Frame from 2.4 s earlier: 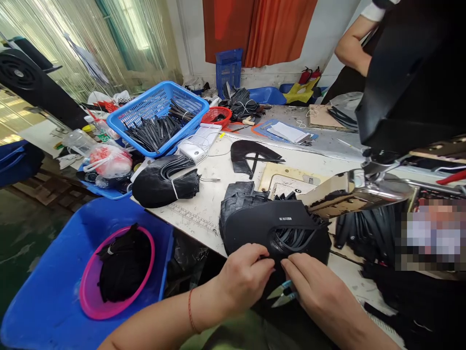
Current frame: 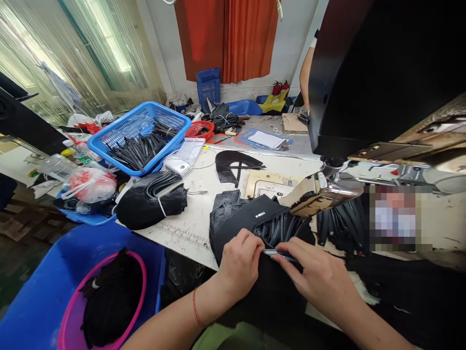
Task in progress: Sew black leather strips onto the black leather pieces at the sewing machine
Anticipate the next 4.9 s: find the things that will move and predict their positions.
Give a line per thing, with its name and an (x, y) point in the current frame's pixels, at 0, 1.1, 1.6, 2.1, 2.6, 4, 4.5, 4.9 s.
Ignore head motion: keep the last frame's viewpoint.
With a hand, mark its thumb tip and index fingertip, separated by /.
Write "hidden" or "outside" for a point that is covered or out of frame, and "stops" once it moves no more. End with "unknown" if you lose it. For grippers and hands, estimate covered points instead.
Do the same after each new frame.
black leather shoe upper: (266, 267) (264, 262) (267, 249) (284, 249) (279, 252) (282, 257) (274, 254) (272, 269)
blue-handled thread snips: (278, 255) (290, 264) (299, 245) (361, 304) (308, 292) (332, 257) (303, 282) (312, 264)
left hand: (257, 243)/(263, 252) (264, 227)/(265, 244) (300, 288)/(292, 269) (298, 252)/(280, 228) (303, 258)/(287, 233) (285, 245)/(279, 231) (288, 249)/(286, 237) (272, 247)/(263, 220)
right hand: (278, 254)/(280, 253) (298, 267)/(279, 248) (294, 242)/(295, 249) (329, 263)/(322, 251) (309, 262)/(303, 252) (324, 237)/(323, 243) (300, 250)/(289, 249) (286, 230)/(271, 232)

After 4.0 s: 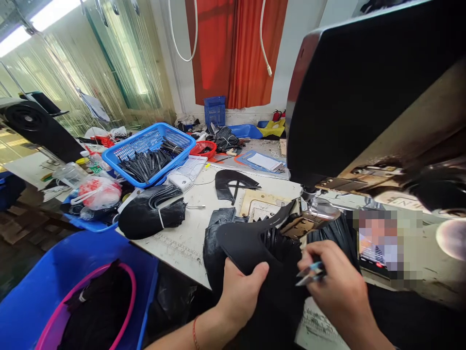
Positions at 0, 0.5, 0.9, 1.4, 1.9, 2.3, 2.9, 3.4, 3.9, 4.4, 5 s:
black leather shoe upper: (266, 272) (259, 269) (253, 280) (212, 251) (235, 272) (243, 279) (245, 275) (241, 283) (250, 283) (261, 306) (264, 308)
blue-handled thread snips: (310, 274) (283, 297) (288, 277) (243, 197) (266, 231) (265, 254) (285, 238) (252, 270) (282, 247) (294, 281) (282, 264)
left hand: (269, 260)/(265, 247) (271, 264)/(271, 253) (252, 257)/(249, 234) (201, 203)/(205, 207) (235, 235)/(224, 212) (237, 244)/(238, 235) (235, 238)/(233, 229) (238, 244)/(237, 238) (240, 251)/(238, 250) (245, 280)/(258, 295) (255, 286)/(254, 295)
right hand: (304, 255)/(303, 260) (281, 266)/(273, 265) (269, 246)/(255, 246) (214, 207)/(222, 214) (243, 230)/(247, 234) (247, 242)/(244, 242) (270, 229)/(270, 229) (249, 247)/(242, 246) (263, 234)/(263, 225) (265, 267)/(261, 266) (257, 265)/(265, 277)

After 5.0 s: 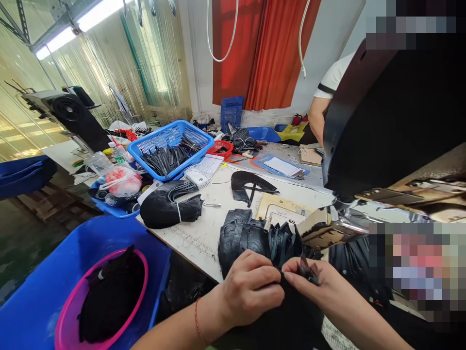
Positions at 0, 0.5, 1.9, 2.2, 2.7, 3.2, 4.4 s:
black leather shoe upper: (288, 313) (284, 323) (300, 319) stops
blue-handled thread snips: (307, 272) (308, 309) (312, 286) (313, 285) (312, 283) (323, 280) (317, 284)
left hand: (280, 290)/(277, 299) (287, 291)/(290, 297) (291, 288)/(298, 290) (292, 289)/(299, 294) (291, 287)/(297, 292) (290, 289)/(296, 296) (291, 290)/(297, 298)
right hand: (280, 269)/(287, 283) (309, 289)/(290, 285) (316, 294)/(311, 279) (317, 291)/(311, 278) (319, 290)/(312, 277) (322, 283)/(314, 271) (321, 286)/(315, 274)

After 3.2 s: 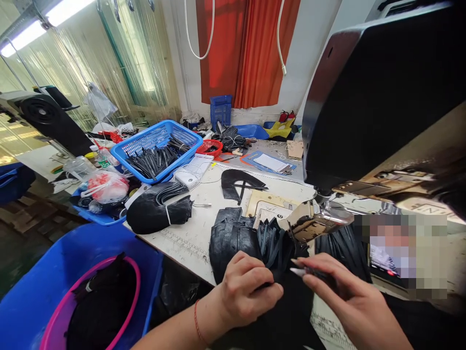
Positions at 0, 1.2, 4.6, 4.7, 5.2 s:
black leather shoe upper: (285, 313) (285, 314) (354, 306) (332, 307) (285, 295)
blue-handled thread snips: (306, 272) (301, 277) hidden outside (324, 266)
left hand: (275, 284)/(282, 291) (276, 285)/(282, 293) (355, 272)/(331, 263) (343, 268)/(323, 260) (293, 257)/(287, 247)

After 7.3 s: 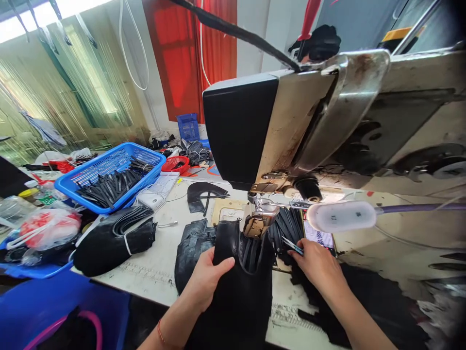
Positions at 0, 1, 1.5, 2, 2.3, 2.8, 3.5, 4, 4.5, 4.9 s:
black leather shoe upper: (239, 292) (237, 300) (237, 299) (237, 298) (239, 298) (240, 294) (246, 298) (246, 296) (227, 301) (236, 299)
blue-handled thread snips: (293, 247) (280, 268) (280, 269) (280, 269) (294, 252) (298, 248) (312, 288) (343, 321) (264, 301) (262, 268)
black leather strip: hidden (266, 255) (265, 255) (264, 257) (276, 243) (279, 240) (297, 272) (296, 262) (240, 260) (245, 232)
left hand: (239, 259)/(237, 254) (238, 266)/(237, 259) (238, 266)/(238, 259) (238, 266)/(237, 259) (238, 266)/(237, 259) (238, 265)/(237, 259) (238, 266)/(239, 259) (239, 266)/(239, 260) (242, 276)/(237, 271) (239, 272)/(237, 262)
right hand: (293, 249)/(295, 251) (258, 272)/(268, 282) (257, 275)/(267, 284) (257, 276)/(265, 284) (271, 256)/(279, 259) (277, 249)/(283, 252) (315, 287)/(304, 279) (302, 282)/(304, 281) (239, 292)/(243, 306) (260, 262)/(250, 255)

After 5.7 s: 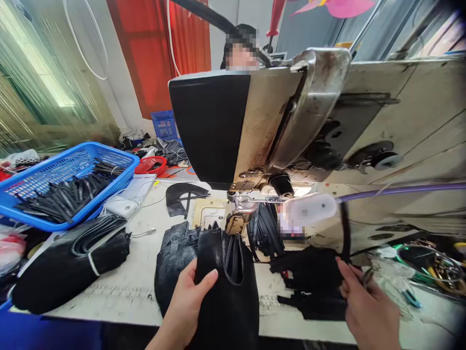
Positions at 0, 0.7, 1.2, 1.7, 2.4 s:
black leather shoe upper: (227, 299) (220, 309) (220, 300) (222, 310) (221, 310)
blue-handled thread snips: (366, 278) (246, 267) (249, 259) (253, 259) (248, 254)
left hand: (221, 269)/(219, 259) (224, 281)/(220, 267) (222, 275)/(219, 264) stops
right hand: (343, 263)/(348, 270) (226, 269)/(224, 269) (228, 265)/(230, 272) (228, 265)/(231, 265) (224, 266)/(228, 267)

